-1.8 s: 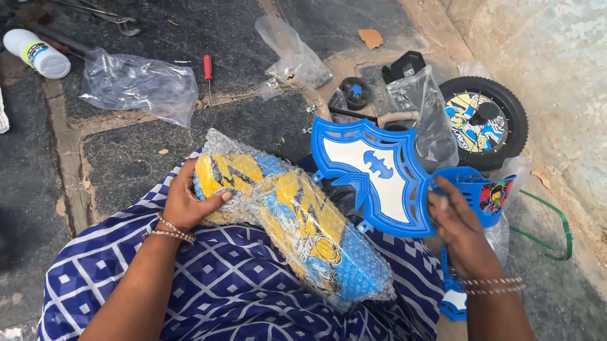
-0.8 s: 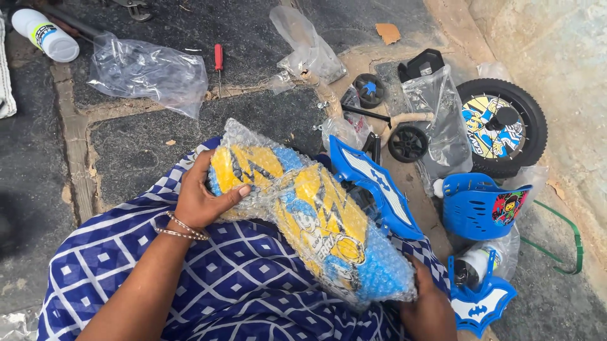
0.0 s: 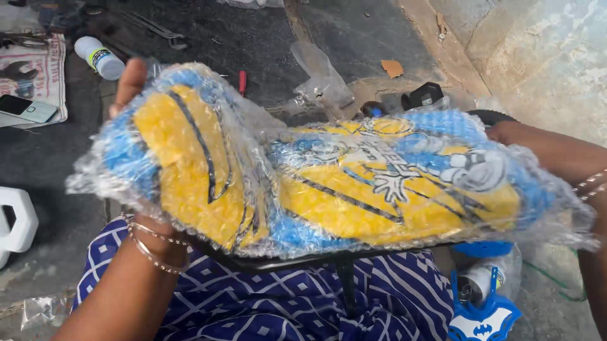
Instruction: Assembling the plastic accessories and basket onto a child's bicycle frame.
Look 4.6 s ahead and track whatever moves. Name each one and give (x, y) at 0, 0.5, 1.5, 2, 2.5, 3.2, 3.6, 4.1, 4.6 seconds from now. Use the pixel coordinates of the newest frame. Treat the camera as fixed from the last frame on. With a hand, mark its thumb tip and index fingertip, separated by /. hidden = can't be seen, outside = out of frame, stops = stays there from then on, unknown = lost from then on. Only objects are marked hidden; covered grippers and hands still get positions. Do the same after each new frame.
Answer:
bubble-wrapped yellow and blue seat on black carrier rack: (318, 185) (273, 147) (257, 117) (264, 115) stops
blue bat-shaped plastic guard: (484, 324) (484, 324) (484, 324) (484, 324) (483, 323) (504, 335) outside (506, 294) (356, 214)
left hand: (151, 118)/(179, 87) (157, 120)/(178, 111) (193, 120)/(199, 119) (206, 154)/(196, 147) unknown
right hand: (480, 164)/(479, 167) (373, 118)/(377, 114) (323, 103)/(325, 106) (324, 176)/(330, 150) (507, 309)/(520, 302) (454, 316)/(486, 316) (458, 318)/(459, 317) (547, 265)/(531, 267) (465, 173)/(434, 168)

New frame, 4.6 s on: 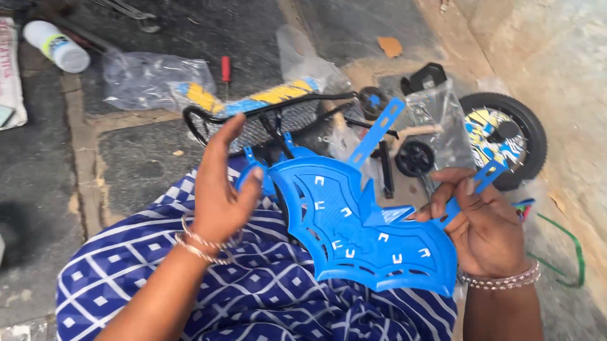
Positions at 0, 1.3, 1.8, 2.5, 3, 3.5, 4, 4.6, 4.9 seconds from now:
blue bat-shaped plastic guard: (358, 232) (259, 3) (233, 39) (237, 36) (233, 37) (243, 55) (235, 59) (242, 70) (224, 74)
left hand: (275, 185)/(256, 126) (178, 88)/(196, 66) (219, 93)/(221, 97) (218, 79)/(217, 83) (216, 79)/(215, 81) (218, 86)/(217, 87) (220, 94)/(219, 98) (205, 100)/(205, 100) (194, 100)/(193, 101)
right hand: (476, 183)/(439, 176) (283, 83)/(277, 91) (275, 91)/(267, 99) (279, 87)/(278, 89) (275, 87)/(277, 92) (275, 99)/(281, 102) (276, 101)/(283, 104) (286, 108)/(285, 102) (428, 134)/(422, 134)

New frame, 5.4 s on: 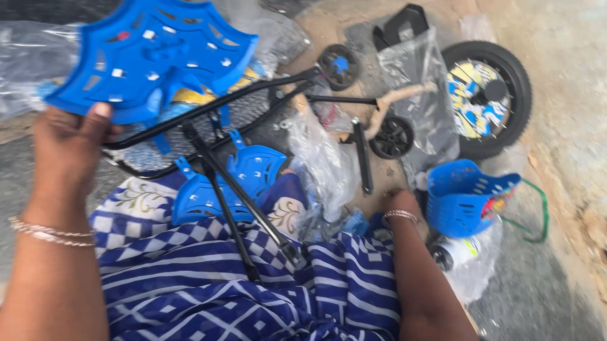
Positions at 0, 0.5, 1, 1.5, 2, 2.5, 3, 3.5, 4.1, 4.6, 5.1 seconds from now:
blue bat-shaped plastic guard: (156, 62) (180, 61) (161, 40) (185, 62) (202, 64) (201, 66) (213, 60) (212, 62) (213, 62) (210, 58) (209, 57)
small silver bolt: (377, 170) (375, 142) (113, 86) hidden hidden hidden hidden (197, 123) stops
left hand: (110, 105)/(108, 95) (104, 91)/(77, 68) (125, 95)/(122, 85) (155, 120)/(148, 112) (176, 123)/(172, 107) (187, 126)/(181, 111) (191, 109)/(185, 124) (189, 109)/(186, 123) (189, 110)/(185, 133) (189, 110)/(185, 128) (202, 126)/(196, 118)
right hand: (386, 194)/(391, 191) (375, 145)/(375, 146) (144, 74)/(146, 75) (139, 78)/(127, 63) (143, 76)/(137, 70) (137, 72)/(136, 68) (171, 111)/(172, 88) (203, 159)/(207, 149) (204, 146)/(210, 146) (197, 140)/(204, 144) (197, 129)/(201, 133)

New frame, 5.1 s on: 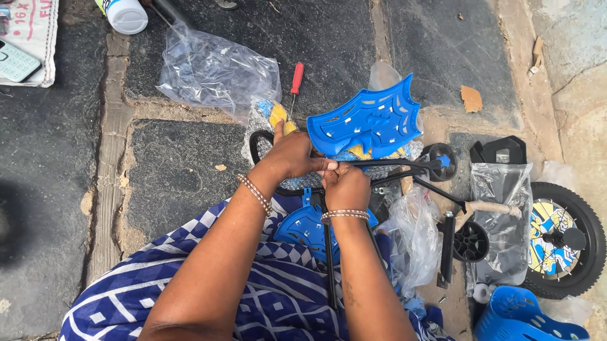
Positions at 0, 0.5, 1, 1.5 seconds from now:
left hand: (336, 167)/(325, 157) (335, 157)/(314, 159) (332, 142)/(309, 161) (335, 141)/(311, 162)
right hand: (326, 166)/(326, 171) (321, 166)/(329, 169) (326, 170)/(341, 173) (331, 171)/(342, 175)

